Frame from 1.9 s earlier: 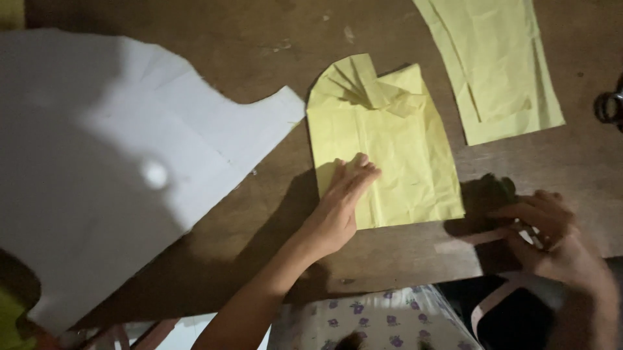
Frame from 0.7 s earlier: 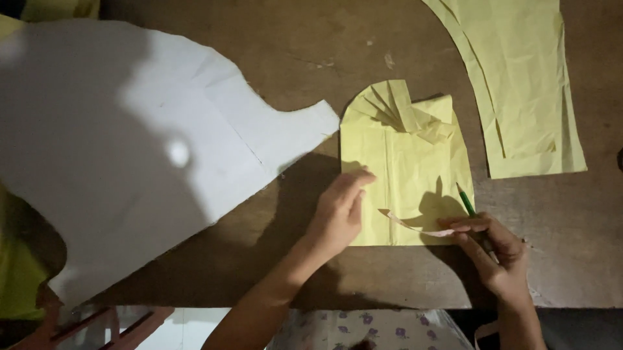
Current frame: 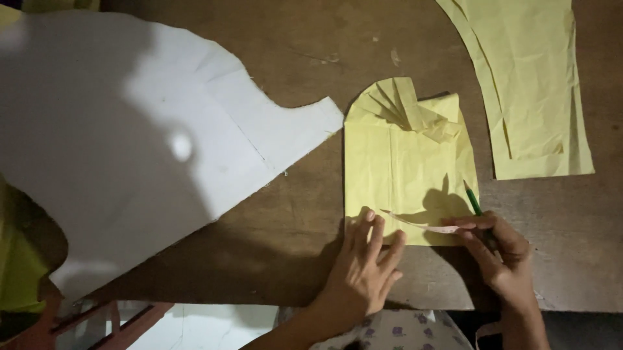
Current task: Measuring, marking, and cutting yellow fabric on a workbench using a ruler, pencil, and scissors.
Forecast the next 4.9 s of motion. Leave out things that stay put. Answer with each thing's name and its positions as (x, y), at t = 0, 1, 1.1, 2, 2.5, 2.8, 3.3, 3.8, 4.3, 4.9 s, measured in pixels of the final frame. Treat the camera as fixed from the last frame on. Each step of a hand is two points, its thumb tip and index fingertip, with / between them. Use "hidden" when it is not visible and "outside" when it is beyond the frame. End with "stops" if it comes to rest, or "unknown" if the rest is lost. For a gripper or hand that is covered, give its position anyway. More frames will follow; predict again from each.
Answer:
small pleated yellow pattern piece: (409, 168) (415, 171) (415, 171) (415, 167) (415, 167) (415, 167) (417, 163) (417, 174) (425, 177) (431, 167)
green pencil: (482, 218) (560, 199) (577, 200) (423, 234) (444, 235) (462, 215) (442, 173) (553, 159) (563, 185) (504, 221)
pink measuring tape: (450, 229) (530, 219) (543, 215) (551, 212) (551, 212) (551, 212) (551, 212) (535, 175) (540, 188) (479, 214)
left hand: (403, 277)/(402, 232) (388, 245)/(379, 223) (385, 241)/(383, 206) (370, 227)/(387, 207) (384, 205)/(382, 186) (384, 205)/(382, 187) (387, 206)/(376, 168) (387, 204)/(379, 185) (412, 150)/(419, 104) (404, 224)/(406, 227)
right hand: (461, 233)/(457, 226) (541, 218)/(550, 213) (554, 213)/(568, 211) (413, 256)/(409, 233) (435, 266)/(413, 235) (465, 232)/(442, 212) (439, 185)/(436, 169) (517, 167)/(524, 152) (552, 194)/(542, 180) (483, 224)/(484, 222)

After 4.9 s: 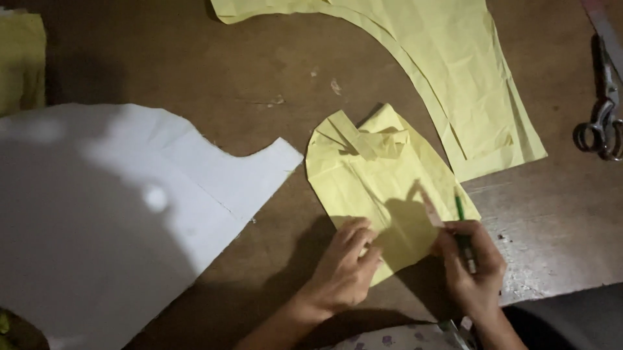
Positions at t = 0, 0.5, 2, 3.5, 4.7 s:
small pleated yellow pattern piece: (385, 190) (388, 182) (394, 175) stops
green pencil: (464, 228) (481, 208) (446, 239) (542, 202) (471, 226)
pink measuring tape: (440, 226) (457, 219) (442, 244) (521, 199) (537, 223)
left hand: (372, 251)/(374, 253) (380, 256)/(393, 236) (388, 253)/(416, 225) (385, 247)/(411, 230) (377, 246)/(420, 242)
right hand: (447, 235)/(447, 232) (461, 216)/(464, 216) (439, 257)/(429, 236) (520, 201)/(516, 196) (452, 224)/(449, 216)

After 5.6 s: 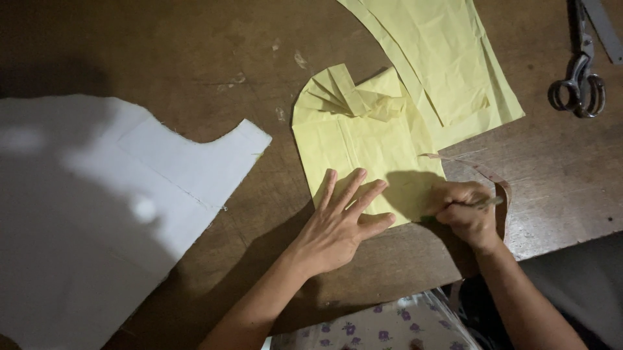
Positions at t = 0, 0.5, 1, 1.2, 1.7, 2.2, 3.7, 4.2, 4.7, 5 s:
green pencil: (465, 204) (451, 197) (480, 191) (459, 194) (469, 181) (507, 180) hidden hidden (360, 2) (435, 208)
pink measuring tape: (503, 192) (503, 192) (503, 192) (503, 192) (503, 192) (478, 173) (497, 217) stops
steel ruler: (604, 29) (604, 29) (604, 29) (604, 29) (604, 29) (604, 29) hidden (378, 58) (332, 115) (308, 118)
left hand: (355, 225)/(400, 217) (355, 227)/(395, 220) (351, 228)/(395, 217) (362, 224)/(383, 205) (369, 224)/(371, 200) (358, 227)/(381, 211) (357, 220)/(379, 201) (362, 219)/(360, 198) (356, 221)/(363, 183) (371, 203)/(359, 159)
right hand: (436, 209)/(438, 212) (432, 194)/(432, 190) (461, 189)/(454, 181) (437, 200)/(449, 178) (434, 184)/(455, 170) (484, 178)/(489, 165) unknown

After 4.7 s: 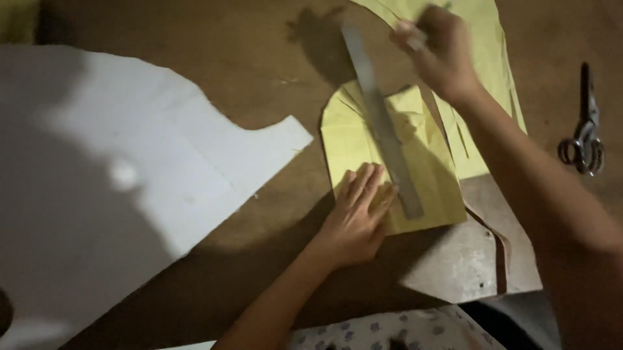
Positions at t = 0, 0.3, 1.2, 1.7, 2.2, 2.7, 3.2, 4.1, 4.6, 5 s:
green pencil: (428, 29) (462, 220) (458, 224) (446, 216) (426, 224) (422, 227) (438, 227) (425, 231) (463, 214) (425, 201)
steel ruler: (383, 122) (391, 114) (419, 119) (401, 127) (388, 119) (375, 124) (375, 116) (378, 124) (380, 123) (376, 126)
left hand: (384, 222)/(398, 188) (403, 208)/(399, 165) (390, 205)/(388, 189) (388, 205)/(392, 186) (365, 187)/(370, 186) (361, 192)/(373, 170) (366, 224)/(369, 205) (384, 213)/(379, 178) (398, 210)/(383, 171) (374, 208)/(372, 171)
right hand: (400, 33)/(411, 45) (443, 216)/(430, 207) (420, 224)/(435, 206) (408, 226)/(412, 204) (402, 231)/(396, 213) (408, 229)/(399, 214) (417, 229)/(410, 215) (402, 233)/(402, 205) (445, 213)/(432, 201) (409, 210)/(404, 188)

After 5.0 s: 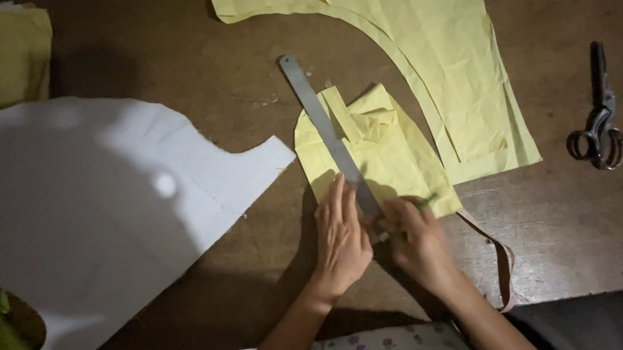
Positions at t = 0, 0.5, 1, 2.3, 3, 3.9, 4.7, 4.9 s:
green pencil: (413, 212) (403, 199) (411, 200) (484, 201) (491, 192) stops
steel ruler: (335, 148) (327, 140) (347, 132) (353, 135) (354, 133) (363, 131) (369, 128) (369, 128)
left hand: (359, 222)/(354, 185) (353, 226)/(349, 187) (355, 227)/(356, 190) (393, 212)/(374, 175) (395, 211)/(375, 172) (406, 207)/(386, 171) (410, 207)/(394, 166) (410, 207)/(394, 166)
right hand: (397, 222)/(389, 200) (388, 215)/(381, 205) (394, 215)/(388, 191) (441, 198)/(454, 190) (443, 185)/(458, 184) (445, 193)/(457, 186) stops

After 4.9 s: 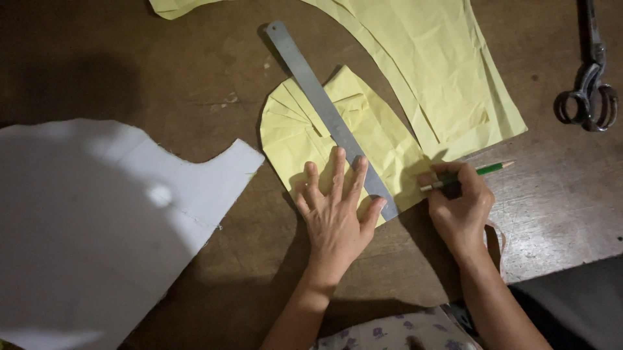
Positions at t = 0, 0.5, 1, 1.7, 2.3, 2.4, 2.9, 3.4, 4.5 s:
small pleated yellow pattern piece: (344, 150) (344, 150) (344, 150) (344, 150) (344, 150) (344, 150) (344, 150) (353, 167) (358, 172)
green pencil: (467, 176) (466, 177) (467, 176) (496, 201) (421, 201) (437, 218) (407, 184) (457, 169) (429, 216)
steel ruler: (333, 121) (334, 119) (334, 119) (335, 121) (335, 121) (334, 119) (330, 121) (344, 140) (318, 223)
left hand: (386, 200)/(364, 159) (382, 198)/(366, 158) (383, 199)/(365, 158) (382, 203)/(362, 160) (386, 200)/(361, 156) (387, 202)/(360, 157) (359, 198)/(344, 158) (353, 212)/(340, 190) (377, 266)/(361, 243)
right hand: (424, 180)/(433, 170) (425, 178)/(434, 169) (416, 177)/(433, 170) (489, 192)/(476, 156) (408, 194)/(395, 190) (416, 208)/(408, 212) (380, 210)/(388, 183) (463, 187)/(439, 170) (405, 235)/(404, 216)

